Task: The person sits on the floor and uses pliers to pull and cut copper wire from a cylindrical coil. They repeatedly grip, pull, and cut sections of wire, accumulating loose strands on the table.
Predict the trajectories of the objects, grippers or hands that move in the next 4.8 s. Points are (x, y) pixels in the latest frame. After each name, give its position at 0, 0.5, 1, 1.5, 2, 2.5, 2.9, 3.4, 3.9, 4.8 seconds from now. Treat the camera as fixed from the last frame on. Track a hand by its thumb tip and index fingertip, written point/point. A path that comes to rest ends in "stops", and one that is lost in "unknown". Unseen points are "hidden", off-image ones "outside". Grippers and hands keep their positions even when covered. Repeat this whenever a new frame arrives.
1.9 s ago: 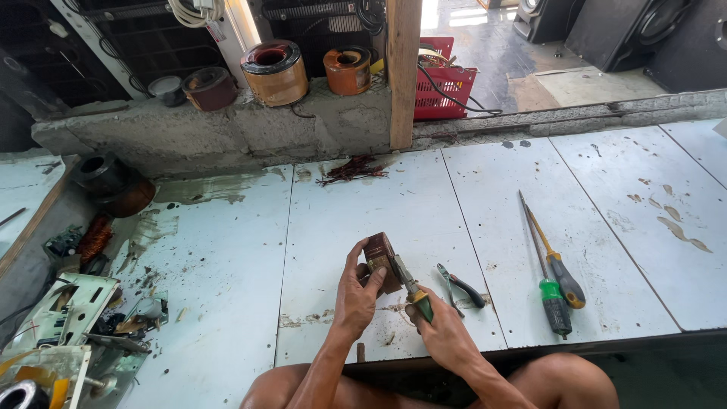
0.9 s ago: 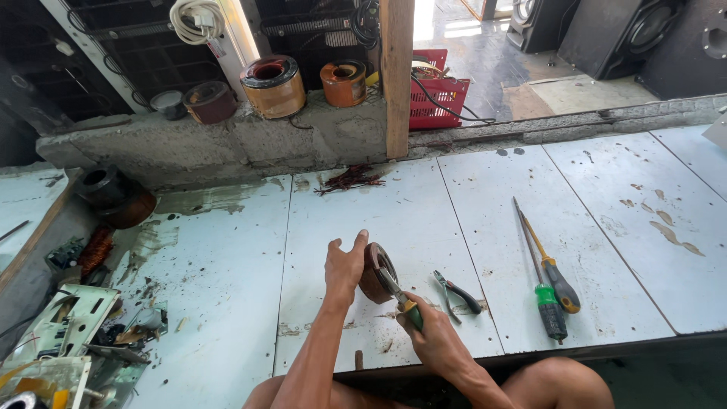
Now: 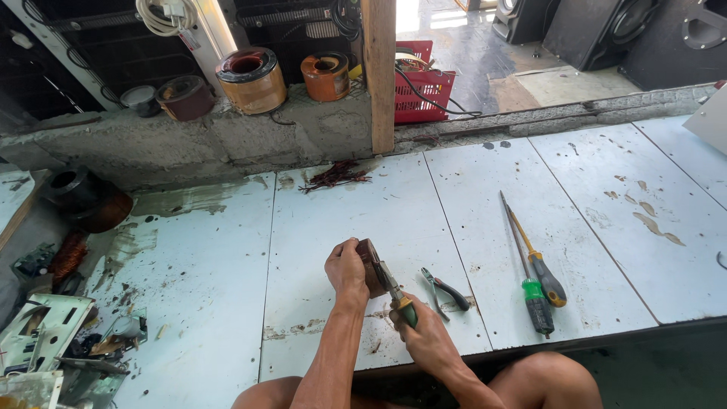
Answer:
brown cylindrical wire coil: (370, 268) (373, 266) (367, 268) (383, 268) (395, 267) stops
green and yellow combination pliers: (400, 300) (403, 301) (397, 297) (434, 280) (468, 274) (474, 273) stops
small black-handled wire cutters: (442, 290) (442, 290) (442, 290) (442, 290) (442, 290) (442, 290) (442, 290) (434, 281) (427, 289) (416, 284)
short copper wire strand: hidden hidden hidden (400, 252) (422, 247) (423, 249) (424, 248) (423, 251) (424, 258) (424, 260)
left hand: (357, 243)/(359, 247) (359, 241)/(363, 245) (347, 251)/(343, 265) (361, 234)/(368, 243) (381, 232)/(383, 240) (383, 231)/(382, 240) (393, 232)/(385, 242) (389, 235)/(382, 243) stops
right hand: (393, 314)/(390, 314) (395, 316)/(393, 320) (388, 306)/(392, 320) (426, 290)/(423, 294) (454, 283)/(453, 293) (463, 287)/(459, 288) (466, 270)/(475, 252) (435, 302)/(444, 283) (425, 293)/(415, 297) (415, 291)/(414, 293)

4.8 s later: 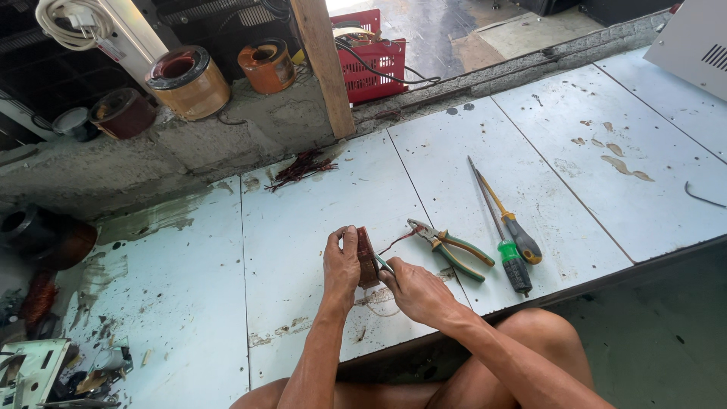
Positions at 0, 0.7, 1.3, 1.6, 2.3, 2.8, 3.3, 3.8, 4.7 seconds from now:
small black-handled wire cutters: (386, 268) (408, 276) (416, 283) (416, 283) (416, 283) (416, 283) (416, 283) (418, 283) (388, 260)
short copper wire strand: (396, 241) (396, 257) (391, 247) (391, 209) (375, 233) (348, 198) hidden hidden hidden
left hand: (354, 226)/(351, 229) (355, 225)/(351, 229) (350, 226)/(333, 232) (356, 228)/(341, 225) (359, 221)/(367, 231) (357, 234)/(356, 230) (351, 235)/(356, 234) (358, 234)/(352, 218) (380, 228)/(382, 248)
right hand: (387, 275)/(389, 276) (414, 285)/(419, 272) (410, 247)/(412, 253) (403, 223)/(399, 225) (391, 237)/(381, 236) (367, 194)/(368, 197) (335, 169)/(327, 157) (430, 274)/(426, 269) (399, 256)/(394, 253)

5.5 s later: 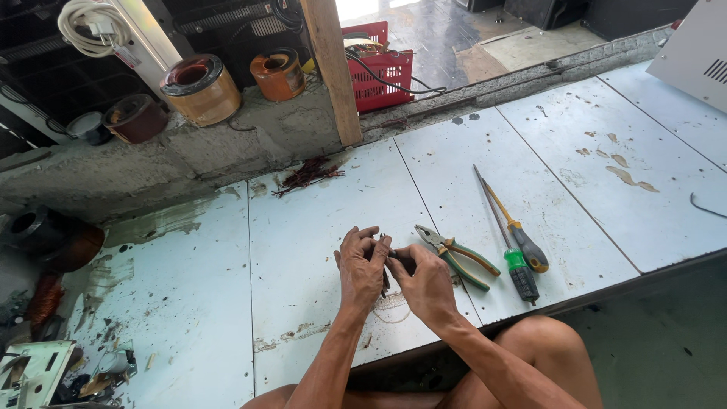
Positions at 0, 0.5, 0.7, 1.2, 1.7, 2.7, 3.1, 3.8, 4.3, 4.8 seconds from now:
small black-handled wire cutters: (389, 260) (423, 263) (422, 270) (386, 295) (384, 294) (395, 286) stops
left hand: (389, 233)/(390, 255) (358, 249)/(326, 238) (349, 252)/(338, 249) (352, 255)/(344, 246) (354, 257)/(361, 246) (365, 264)/(342, 247) (364, 266)/(342, 249) (364, 267)/(342, 251) (361, 266)/(341, 250) (358, 263)/(339, 251)
right hand: (388, 261)/(394, 257) (426, 253)/(424, 251) (419, 275)/(407, 264) (385, 298)/(379, 303) (383, 294)/(381, 307) (391, 288)/(390, 304) (403, 294)/(403, 298) (384, 293)/(401, 316) (376, 294)/(397, 311) (378, 295)/(392, 310)

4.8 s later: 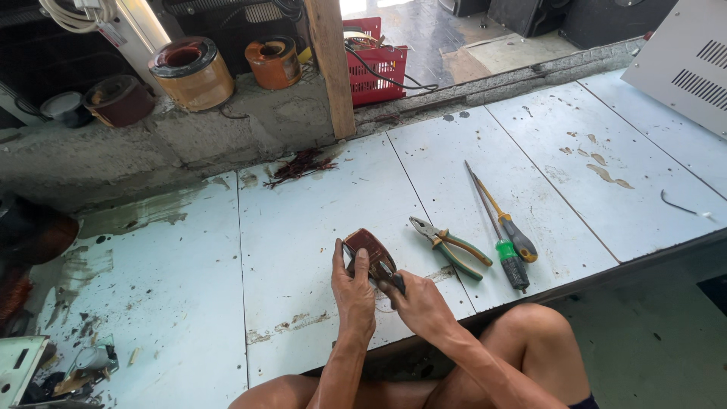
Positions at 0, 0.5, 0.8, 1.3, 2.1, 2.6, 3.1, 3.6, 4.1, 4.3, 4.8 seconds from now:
small black-handled wire cutters: (393, 278) (383, 265) (372, 273) (387, 256) (412, 237) (399, 277) (396, 276) stops
right hand: (379, 283)/(393, 298) (383, 268)/(384, 258) (369, 277)/(375, 273) (379, 262)/(388, 252) (394, 240)/(397, 250) (389, 283)/(395, 297) (390, 280)/(390, 296) (387, 279)/(392, 295) (390, 280)/(402, 289) stops

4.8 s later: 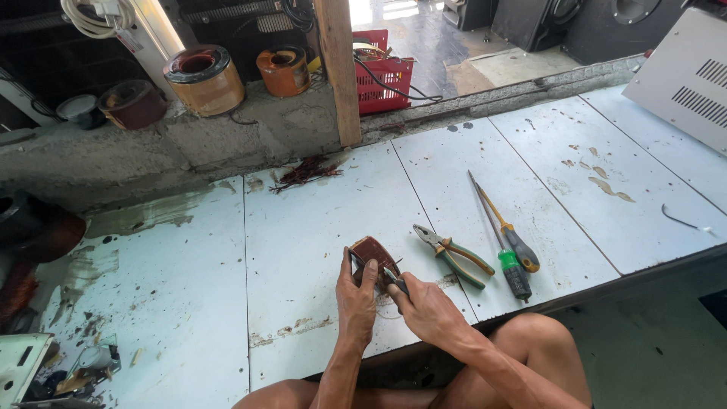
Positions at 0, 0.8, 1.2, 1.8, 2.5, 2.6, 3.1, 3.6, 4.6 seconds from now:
left hand: (373, 259)/(347, 246) (371, 261)/(343, 248) (370, 260)/(347, 247) (370, 258)/(343, 248) (365, 258)/(349, 247) (365, 259)/(352, 249) (365, 256)/(365, 247) (368, 257)/(362, 245) (376, 257)/(353, 245)
right hand: (392, 286)/(407, 299) (380, 287)/(395, 307) (396, 277)/(388, 263) (397, 257)/(397, 263) (388, 283)/(382, 272) (382, 289)/(375, 281) (382, 297)/(379, 289) (395, 292)/(399, 306) (398, 296)/(400, 305)

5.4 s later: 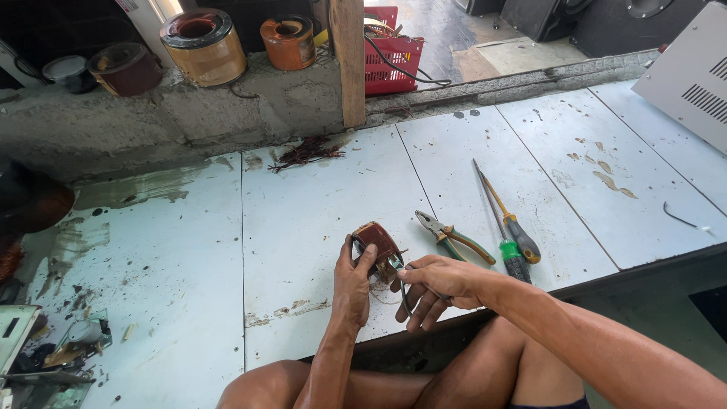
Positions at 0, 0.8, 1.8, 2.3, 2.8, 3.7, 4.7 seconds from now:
small black-handled wire cutters: (403, 275) (406, 271) (393, 265) (386, 258) (413, 239) (406, 238) (406, 236)
left hand: (383, 242)/(357, 228) (380, 244)/(351, 230) (371, 244)/(349, 231) (372, 241)/(345, 231) (393, 258)/(341, 233) (362, 264)/(366, 264) (352, 276)/(357, 265)
right hand: (397, 276)/(399, 288) (392, 273)/(395, 290) (383, 271)/(399, 281) (397, 248)/(395, 249) (399, 238)/(401, 247) stops

